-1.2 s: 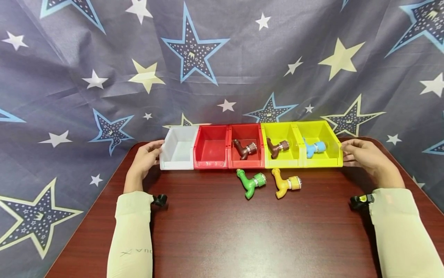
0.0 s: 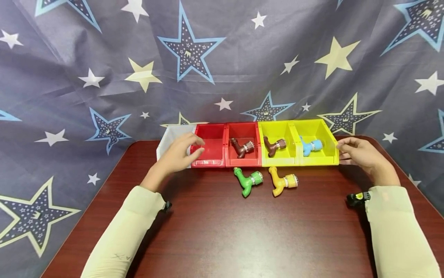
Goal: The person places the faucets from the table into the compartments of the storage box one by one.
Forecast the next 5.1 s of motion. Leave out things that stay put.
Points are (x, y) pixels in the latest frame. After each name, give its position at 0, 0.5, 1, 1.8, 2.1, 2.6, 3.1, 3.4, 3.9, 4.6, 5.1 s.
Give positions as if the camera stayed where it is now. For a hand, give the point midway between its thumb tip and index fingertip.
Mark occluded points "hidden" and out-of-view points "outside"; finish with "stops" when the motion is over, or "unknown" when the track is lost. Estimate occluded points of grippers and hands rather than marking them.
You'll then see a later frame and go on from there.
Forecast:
green plastic faucet: (248, 181) (248, 181) (249, 182) (249, 184) (247, 184) (233, 167) (212, 146) (211, 143) (211, 143) stops
left hand: (199, 148) (233, 179) (240, 191) (242, 196) (239, 195) (225, 179) (206, 157) stops

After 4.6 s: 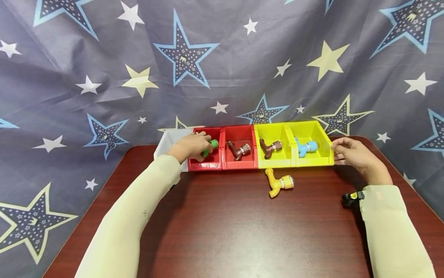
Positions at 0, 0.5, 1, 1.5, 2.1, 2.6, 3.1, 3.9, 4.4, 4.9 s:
left hand: (201, 156) (202, 157) (202, 156) (203, 158) (206, 154) (216, 146) (244, 160) (268, 194) (271, 197) (271, 200)

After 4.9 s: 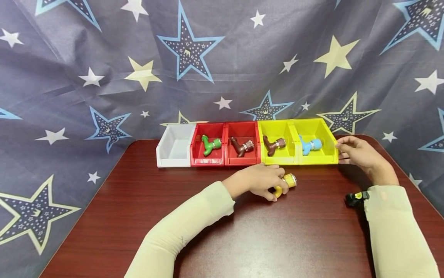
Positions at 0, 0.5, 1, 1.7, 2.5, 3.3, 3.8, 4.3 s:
yellow plastic faucet: (283, 184) (280, 177) (259, 165) (220, 147) (181, 138) (179, 143) (180, 146) (181, 147)
left hand: (273, 197) (268, 189) (248, 176) (212, 160) (178, 149) (175, 154) stops

